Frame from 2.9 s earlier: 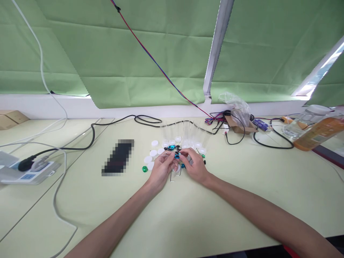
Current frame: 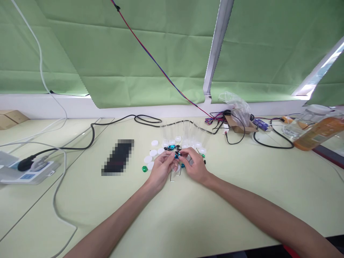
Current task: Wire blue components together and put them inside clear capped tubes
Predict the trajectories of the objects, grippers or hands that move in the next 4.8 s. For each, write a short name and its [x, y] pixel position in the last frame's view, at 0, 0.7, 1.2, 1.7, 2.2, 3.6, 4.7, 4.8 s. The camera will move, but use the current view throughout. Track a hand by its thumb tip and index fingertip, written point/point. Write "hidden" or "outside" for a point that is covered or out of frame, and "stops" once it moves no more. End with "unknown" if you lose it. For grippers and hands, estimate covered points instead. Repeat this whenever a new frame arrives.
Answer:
left hand: [176, 153]/[175, 158] [177, 154]/[177, 157] [176, 153]/[175, 157] [178, 155]/[177, 156] [178, 154]/[179, 153] [176, 155]/[180, 150] [173, 150]/[179, 153] [173, 150]/[179, 153]

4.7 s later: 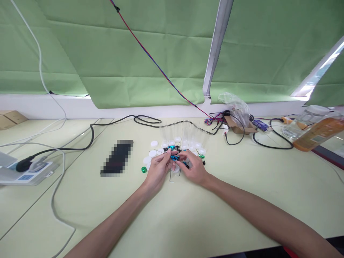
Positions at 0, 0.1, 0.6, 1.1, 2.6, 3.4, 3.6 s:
left hand: [173, 151]/[178, 154] [172, 151]/[178, 154] [170, 149]/[171, 147] [175, 155]/[173, 155] [176, 160]/[177, 156] [176, 157]/[175, 155] [178, 157]/[175, 155]
right hand: [178, 162]/[177, 157] [178, 162]/[177, 157] [182, 157]/[180, 155] [183, 155]/[180, 154] [184, 155]/[181, 154] [182, 158]/[180, 155] [183, 156]/[181, 152]

